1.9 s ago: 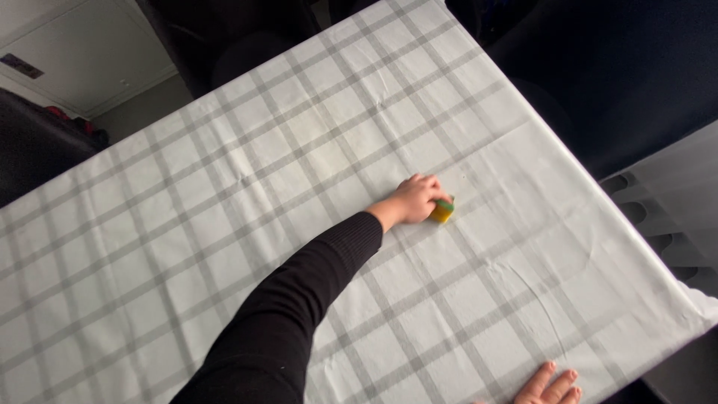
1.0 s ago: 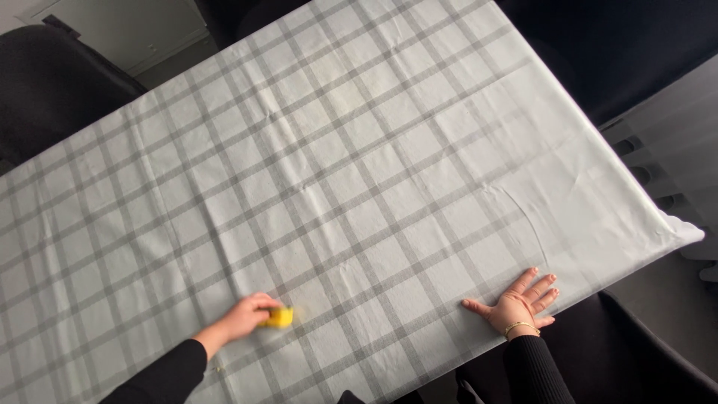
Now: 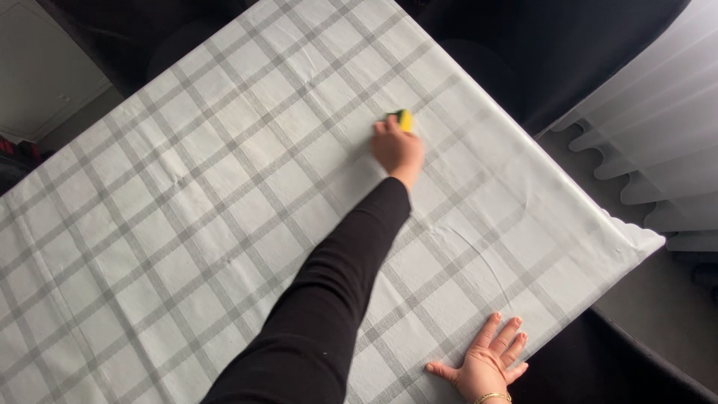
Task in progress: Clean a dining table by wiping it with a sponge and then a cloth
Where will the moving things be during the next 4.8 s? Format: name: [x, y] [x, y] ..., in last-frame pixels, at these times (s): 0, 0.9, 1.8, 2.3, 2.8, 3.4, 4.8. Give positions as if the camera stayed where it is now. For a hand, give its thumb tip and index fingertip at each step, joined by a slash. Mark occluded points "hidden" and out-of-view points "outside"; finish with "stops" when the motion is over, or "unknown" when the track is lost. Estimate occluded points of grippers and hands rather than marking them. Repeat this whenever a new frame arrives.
yellow and green sponge: [403, 120] [297, 344] [353, 206] [515, 211] [484, 316] outside outside
left hand: [403, 134]/[394, 121] [285, 334]/[299, 344] [339, 217]/[345, 205] [508, 223]/[503, 209] [480, 305]/[486, 313] outside outside
right hand: [422, 369]/[501, 316] [422, 374]/[497, 321] [454, 364]/[532, 326] [453, 364]/[529, 321] [455, 374]/[535, 330] [459, 374]/[536, 330] outside

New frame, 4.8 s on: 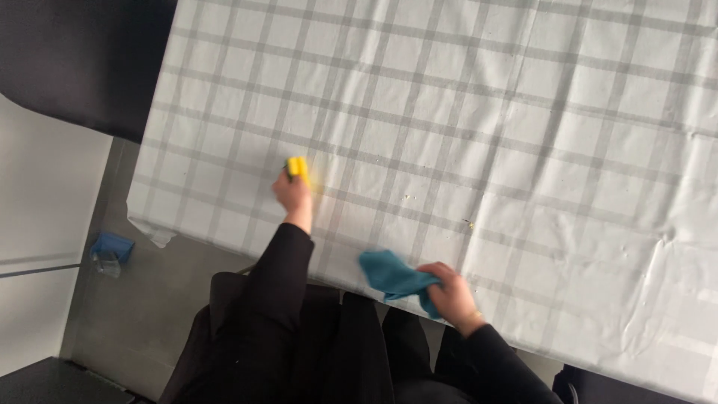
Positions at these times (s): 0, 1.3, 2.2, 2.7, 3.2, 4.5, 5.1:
yellow and green sponge: [296, 169] [431, 214] [464, 171] [401, 147] [461, 72] [485, 166] [563, 172]
blue cleaning cloth: [398, 278] [699, 375] stops
left hand: [296, 172]/[297, 168] [420, 217]/[424, 221] [454, 177]/[456, 179] [397, 156]/[398, 148] [463, 67]/[470, 80] [474, 161]/[484, 158] [553, 158]/[568, 164]
right hand: [431, 285]/[418, 269] [554, 318]/[598, 362] [549, 322]/[621, 368] [556, 319]/[639, 373] [557, 316]/[647, 365] [549, 317]/[633, 369] [545, 315]/[629, 367]

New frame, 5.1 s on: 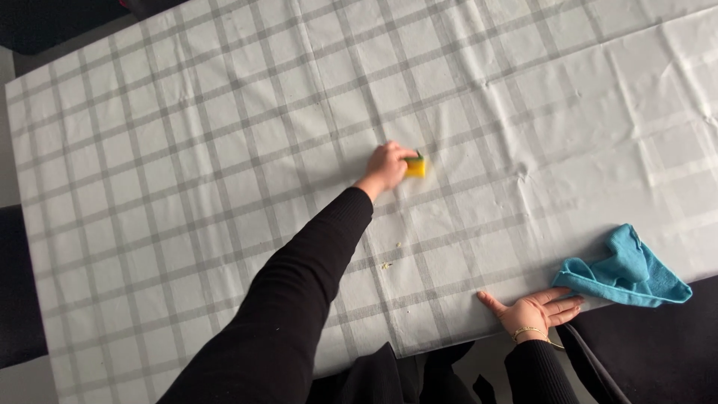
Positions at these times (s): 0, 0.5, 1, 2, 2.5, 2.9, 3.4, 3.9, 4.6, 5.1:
yellow and green sponge: [414, 166] [398, 274] [353, 180] [414, 343] [375, 350] [349, 335] [452, 313] [509, 373] [435, 298] [532, 375]
left hand: [398, 160]/[414, 157] [385, 268]/[401, 268] [339, 186]/[348, 177] [401, 342]/[414, 332] [356, 359]/[364, 343] [345, 347]/[346, 335] [444, 325]/[443, 305] [489, 367]/[506, 355] [422, 307]/[428, 294] [512, 368]/[530, 362]
right hand: [478, 292]/[569, 294] [474, 296]/[565, 292] [519, 313]/[533, 317] [410, 325]/[389, 334] [409, 330]/[390, 338] [432, 337]/[411, 342] [459, 329]/[446, 332] [483, 338]/[466, 334] [484, 342]/[459, 333] [500, 351]/[487, 347]

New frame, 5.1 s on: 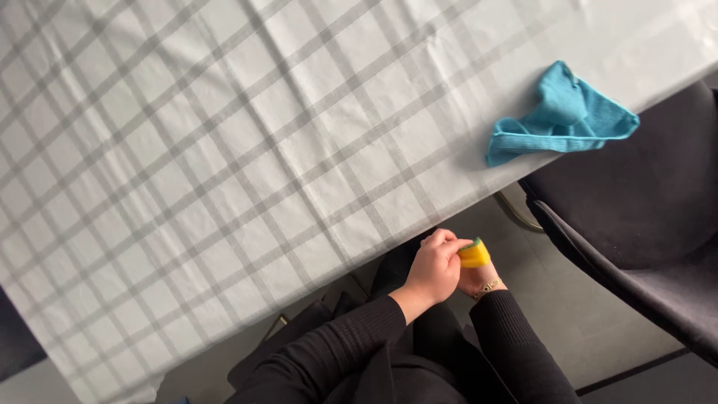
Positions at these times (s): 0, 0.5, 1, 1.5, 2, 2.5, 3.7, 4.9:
yellow and green sponge: [473, 254] [550, 185] [578, 225] outside outside outside outside outside
blue cleaning cloth: [561, 118] [561, 118] [580, 170] outside outside outside outside outside
left hand: [453, 252]/[471, 242] [524, 176]/[554, 165] [566, 221]/[597, 200] outside outside outside outside outside
right hand: [462, 245]/[448, 244] [537, 270]/[510, 248] [636, 346]/[612, 308] outside outside outside outside outside

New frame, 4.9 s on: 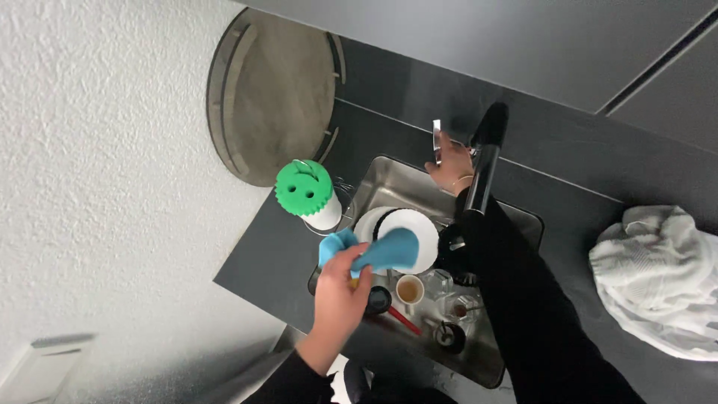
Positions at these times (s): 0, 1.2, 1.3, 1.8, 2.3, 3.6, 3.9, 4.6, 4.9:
blue cleaning cloth: [376, 251] [457, 236] [468, 240] [450, 235] [448, 238] [458, 248] [457, 235] [450, 242] [453, 242]
left hand: [366, 269]/[366, 246] [457, 211]/[464, 202] [463, 214]/[459, 209] [466, 211]/[464, 207] [449, 208]/[448, 212] [468, 222]/[451, 227] [453, 217]/[444, 214] [455, 215]/[454, 216] [455, 210]/[455, 215]
right hand: [429, 163]/[436, 133] [469, 226]/[468, 219] [473, 229]/[476, 218] [467, 219]/[464, 229] [451, 226]/[453, 223] [481, 229]/[472, 239] [456, 241]/[465, 237] [469, 233]/[469, 224] [475, 229]/[471, 229]

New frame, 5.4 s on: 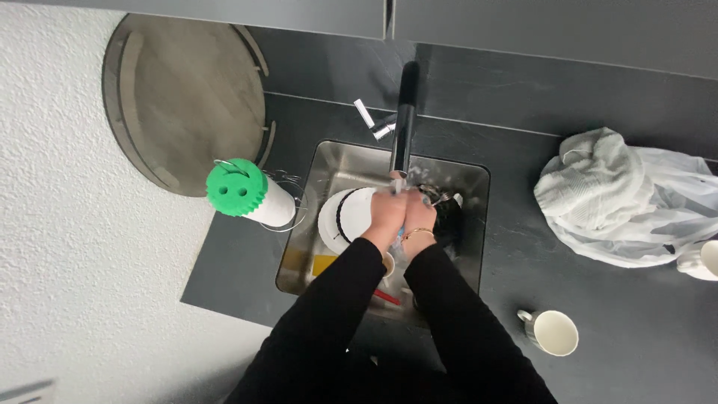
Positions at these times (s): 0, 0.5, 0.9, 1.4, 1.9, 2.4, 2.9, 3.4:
blue cleaning cloth: [401, 232] [409, 207] [404, 203] [401, 215] [413, 205] [409, 217] [400, 207] [380, 208]
left hand: [412, 192]/[411, 200] [412, 178]/[403, 192] [407, 184]/[403, 186] [392, 189]/[392, 189] [400, 191]/[400, 195] [402, 205]/[404, 209] [389, 194]/[389, 201] [388, 195]/[382, 211]
right hand: [409, 196]/[422, 189] [426, 194]/[423, 198] [415, 188]/[403, 195] [400, 211]/[406, 196] [424, 179]/[423, 174] [363, 135]/[353, 132] [362, 124]/[353, 115] [397, 196]/[387, 211]

